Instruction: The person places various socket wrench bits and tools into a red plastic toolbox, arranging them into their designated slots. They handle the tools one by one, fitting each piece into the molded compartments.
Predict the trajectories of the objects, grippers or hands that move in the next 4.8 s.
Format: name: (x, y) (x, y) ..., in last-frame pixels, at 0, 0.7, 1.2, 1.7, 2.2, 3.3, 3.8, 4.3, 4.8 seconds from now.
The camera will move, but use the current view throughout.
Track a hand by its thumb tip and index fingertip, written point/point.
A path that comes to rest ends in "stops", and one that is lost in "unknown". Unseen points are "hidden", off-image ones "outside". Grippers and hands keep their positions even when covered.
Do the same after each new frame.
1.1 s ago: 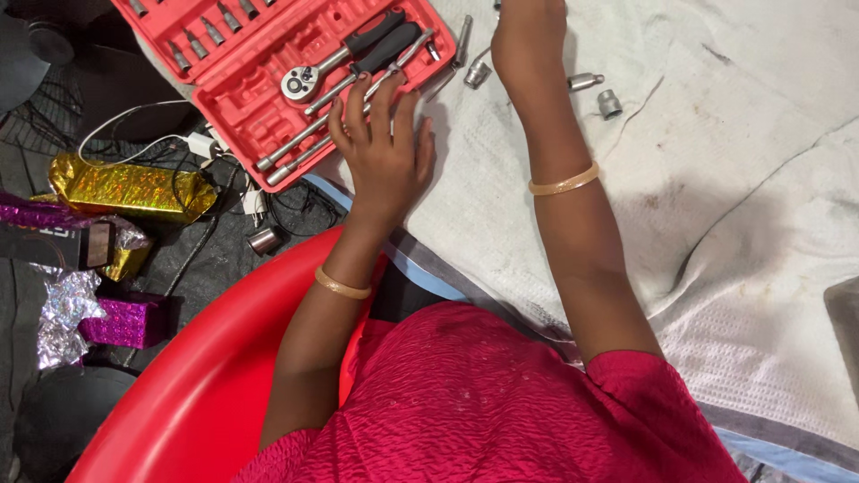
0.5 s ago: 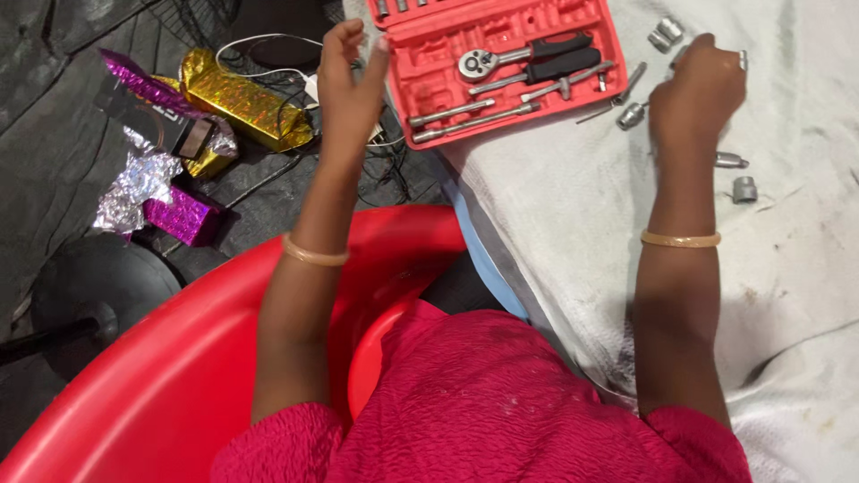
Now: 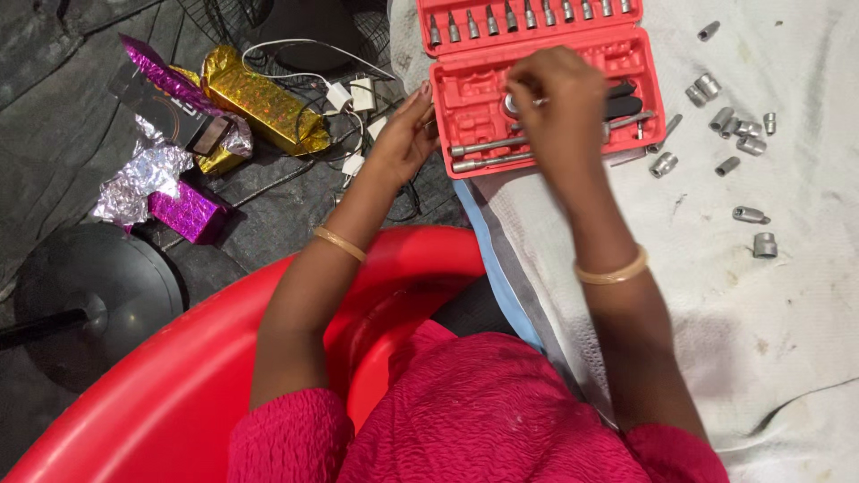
L-shaped metal hex key: (526, 103) (448, 108) (439, 93) (439, 93) (439, 93) (439, 93) (439, 93) (439, 93) hidden
thin metal hex key: (628, 160) (628, 160) (628, 160) (628, 160) (628, 160) (623, 156) (540, 128) (447, 79) (447, 79)
left hand: (424, 87)/(444, 79) (426, 88)/(445, 77) (423, 88)/(446, 80) (434, 99)/(442, 70) (444, 103)/(445, 65) (441, 96)/(437, 56) (414, 70)/(429, 55) (410, 58)/(440, 52) (415, 51)/(443, 53)
right hand: (523, 88)/(525, 80) (456, 104)/(451, 95) (484, 86)/(475, 81) (670, 87)/(670, 81) (839, 154)/(848, 169) (647, 158)/(645, 152) (545, 132)/(546, 123) (442, 71)/(449, 70) (440, 66)/(446, 62)

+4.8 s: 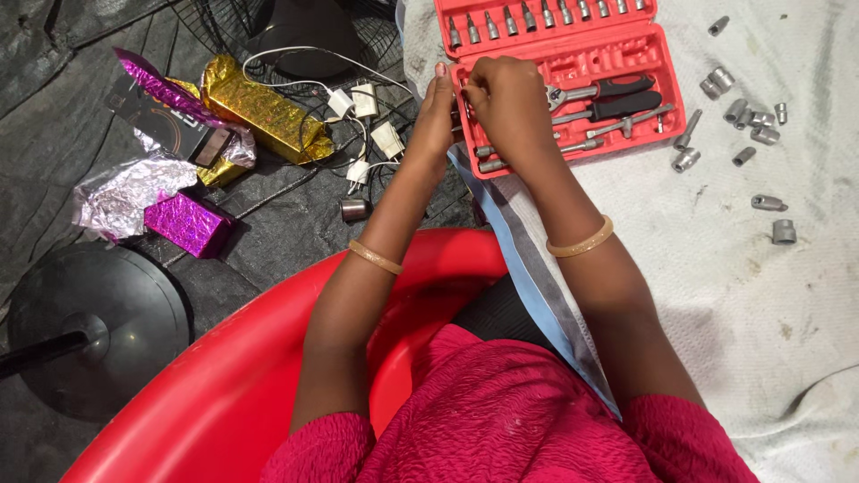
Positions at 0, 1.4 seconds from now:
left hand: (439, 71)/(463, 71) (464, 132)/(464, 129)
right hand: (468, 86)/(474, 83) (814, 95)/(810, 90)

